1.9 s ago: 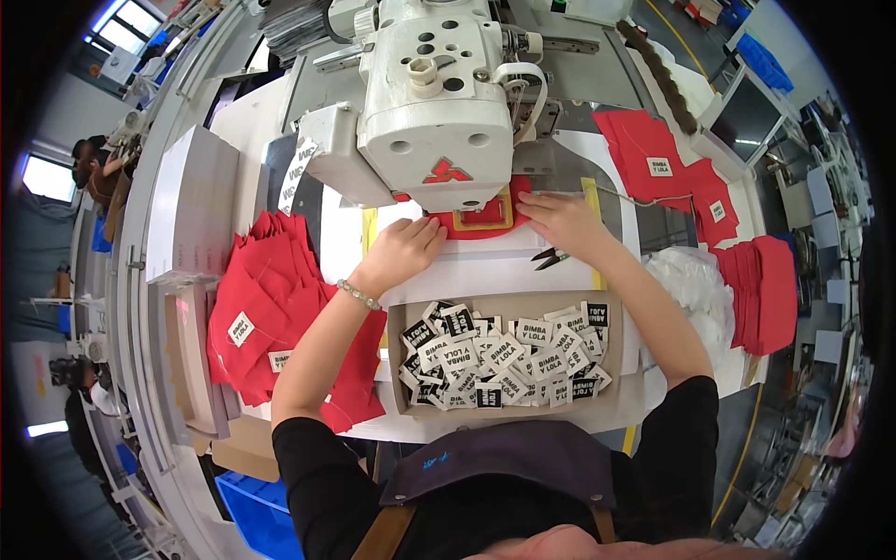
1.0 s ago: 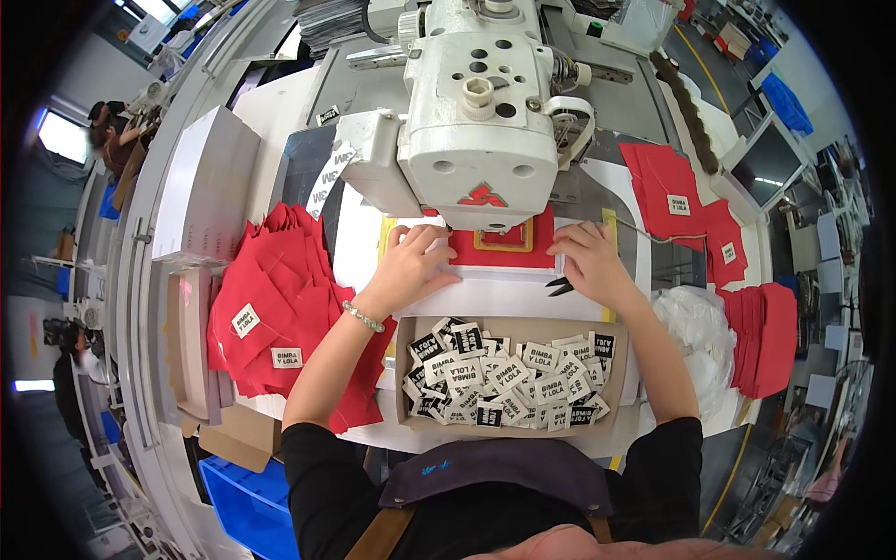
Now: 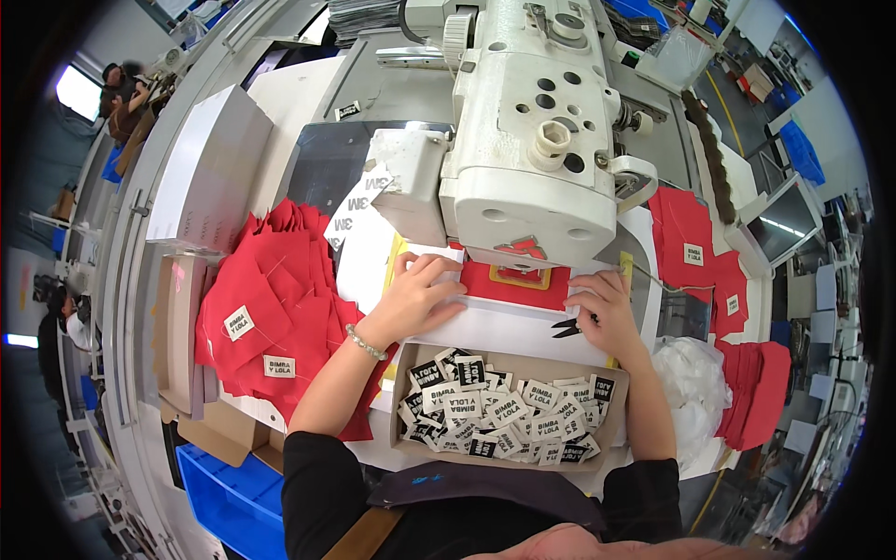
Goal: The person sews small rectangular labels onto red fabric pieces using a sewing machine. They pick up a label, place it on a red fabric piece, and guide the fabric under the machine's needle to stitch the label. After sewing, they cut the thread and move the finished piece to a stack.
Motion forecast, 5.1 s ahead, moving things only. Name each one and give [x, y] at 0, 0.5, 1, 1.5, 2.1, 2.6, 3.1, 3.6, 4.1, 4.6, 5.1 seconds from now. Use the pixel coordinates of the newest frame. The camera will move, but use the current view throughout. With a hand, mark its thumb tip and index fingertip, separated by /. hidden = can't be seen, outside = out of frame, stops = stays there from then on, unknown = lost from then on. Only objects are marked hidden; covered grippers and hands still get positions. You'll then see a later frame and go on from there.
left hand: [456, 307]/[462, 293] [455, 307]/[459, 295] [455, 307]/[457, 296] [452, 305]/[455, 294] [451, 304]/[454, 292] [463, 348]/[474, 335] [529, 395]/[552, 379] [519, 390]/[546, 375] [447, 371]/[467, 357] [448, 416]/[466, 371] [433, 415]/[451, 364]
right hand: [587, 308]/[575, 306] [584, 314]/[572, 311] [582, 315]/[571, 312] [573, 313]/[565, 303] [572, 309]/[564, 302] [578, 390]/[575, 385] [587, 410]/[588, 400] [596, 407]/[597, 386] [593, 409]/[596, 392] [531, 419]/[530, 390] [522, 421]/[520, 400]

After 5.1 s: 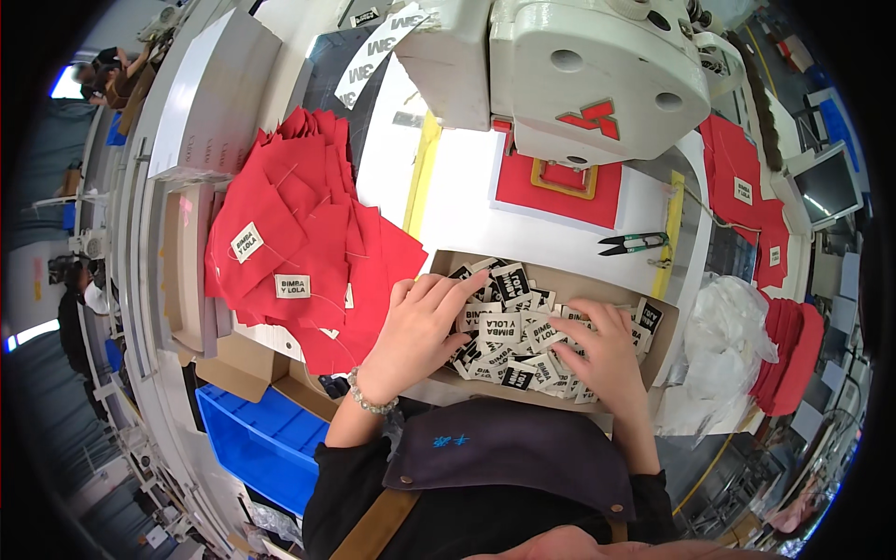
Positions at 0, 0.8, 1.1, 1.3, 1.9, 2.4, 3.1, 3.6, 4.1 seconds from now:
white BIMBA Y LOLA label: [500, 328] [494, 325] [528, 317] [538, 309] [546, 305] [545, 302] [541, 306] [535, 309] [560, 301]
left hand: [464, 338]/[486, 279] [467, 322]/[487, 274] [482, 288]/[488, 249] [486, 302]/[480, 271] [520, 310]/[506, 253] [525, 301]/[503, 241] [516, 292]/[489, 218] [510, 285]/[485, 219] [497, 298]/[502, 261]
right hand: [560, 349]/[560, 325] [530, 322]/[527, 280] [534, 320]/[526, 286] [544, 314]/[539, 284] [549, 313]/[544, 289] [545, 310]/[539, 297] [544, 297]/[530, 283] [533, 280]/[528, 282] [576, 275]/[576, 272]

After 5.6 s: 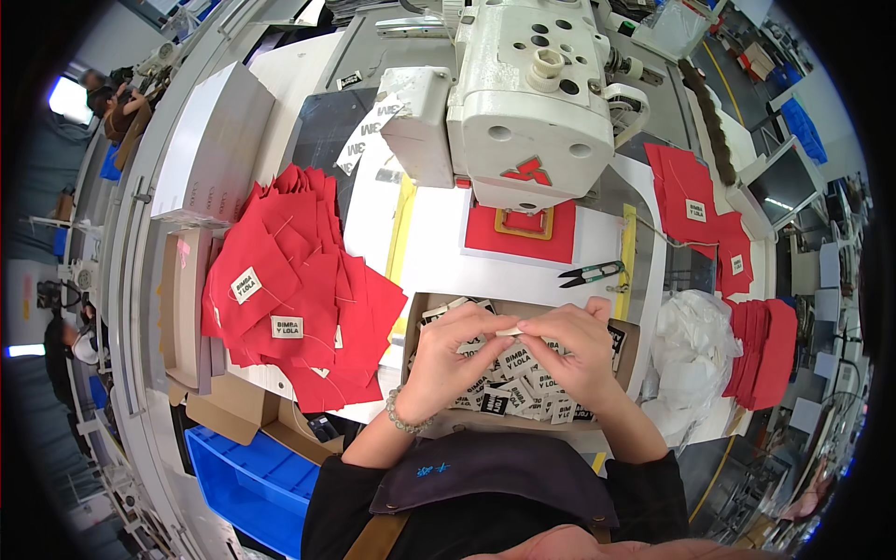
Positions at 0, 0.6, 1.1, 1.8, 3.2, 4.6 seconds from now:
white BIMBA Y LOLA label: [510, 332] [508, 329] [514, 329] [509, 338] [502, 324] [495, 346]
left hand: [506, 343]/[513, 320] [503, 335]/[502, 326] [501, 338]/[494, 336] [492, 327]/[481, 302] [500, 330]/[489, 326] [493, 323]/[475, 298]
right hand: [523, 338]/[525, 331] [522, 339]/[528, 332] [525, 329]/[543, 320] [517, 320]/[545, 304] [515, 321]/[512, 322] [509, 334]/[512, 336]

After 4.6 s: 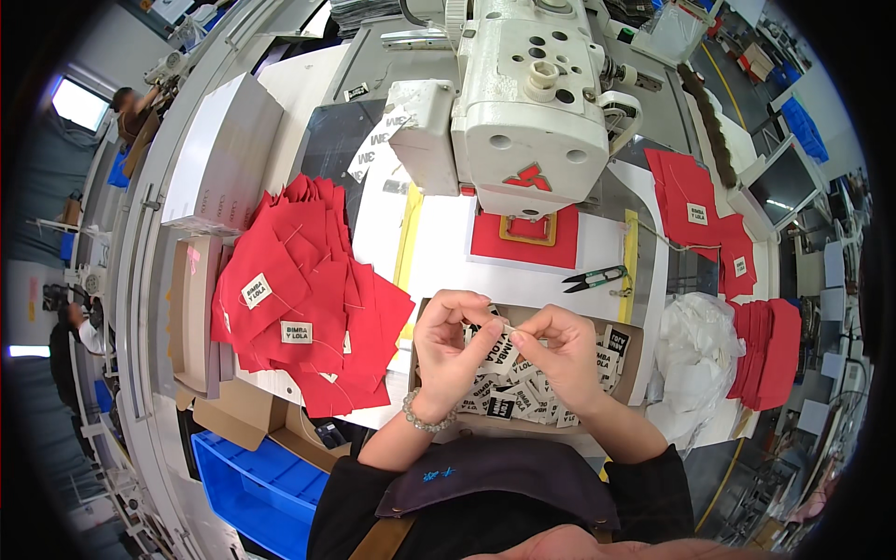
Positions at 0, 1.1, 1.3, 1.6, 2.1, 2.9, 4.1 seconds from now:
white BIMBA Y LOLA label: [500, 349] [515, 291] [516, 278] [512, 261] [532, 251] [545, 227] [589, 264]
left hand: [497, 326]/[479, 302] [493, 281]/[484, 268] [491, 278]/[490, 266] [487, 276]/[491, 256] [515, 312]/[521, 259] [530, 287]/[527, 233] [535, 261]/[518, 216]
right hand: [513, 338]/[516, 340] [534, 297]/[527, 275] [538, 288]/[533, 270] [538, 271]/[533, 258] [550, 251]/[553, 240] [558, 227]/[554, 219] [605, 270]/[603, 256]

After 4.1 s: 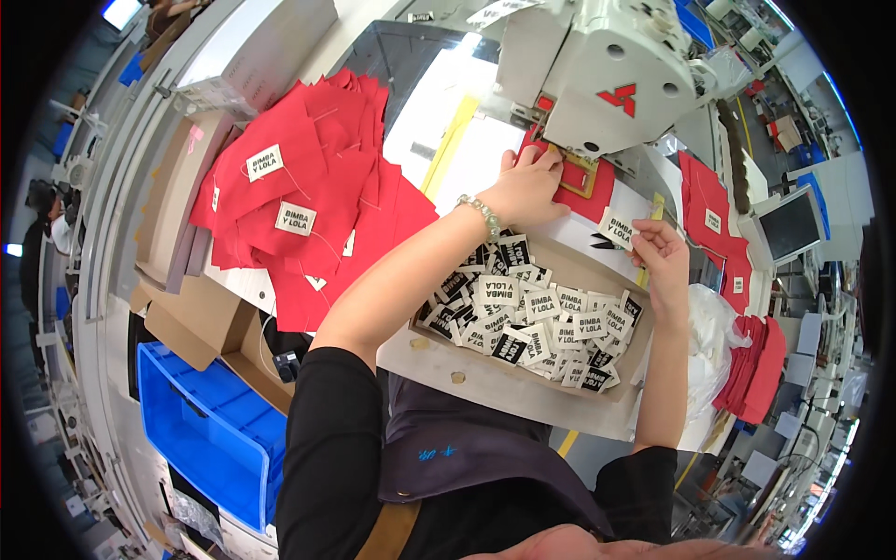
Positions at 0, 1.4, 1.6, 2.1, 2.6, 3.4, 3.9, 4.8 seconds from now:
white BIMBA Y LOLA label: [619, 228] [607, 227] [602, 220] [598, 205] [578, 185] [582, 184] [573, 180] [571, 181]
left hand: [564, 216]/[554, 171] [543, 216]/[546, 171] [542, 222]/[549, 175] [537, 233]/[562, 193] [499, 199]/[515, 160] [532, 215]/[558, 188] [525, 219]/[556, 185] [525, 211]/[549, 173]
right hand: [634, 238]/[633, 225] [622, 235]/[621, 222] [619, 228]/[618, 216] [614, 212]/[610, 201] [591, 189]/[585, 181] [599, 179]/[600, 173] [589, 177]/[588, 166] [583, 184]/[586, 171]

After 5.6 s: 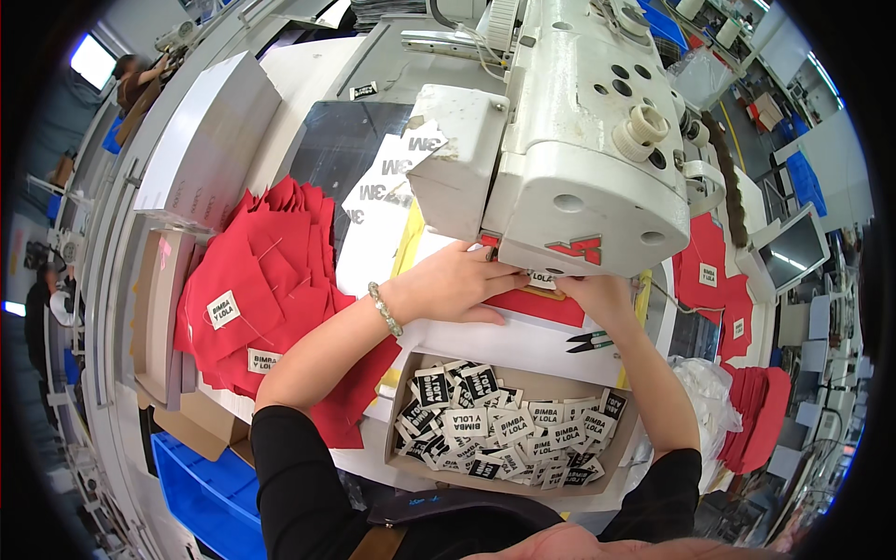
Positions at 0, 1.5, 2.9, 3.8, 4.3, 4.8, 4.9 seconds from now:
left hand: [500, 321]/[526, 279] [500, 319]/[518, 291] [490, 308]/[489, 294] [506, 327]/[521, 283] [499, 316]/[495, 302] [517, 335]/[524, 310] [518, 336]/[527, 310]
right hand: [558, 278]/[562, 259] [564, 315]/[554, 300] [559, 322]/[546, 300] [565, 313]/[566, 290] [587, 317]/[589, 299] [608, 355]/[602, 342] [610, 347]/[605, 333]

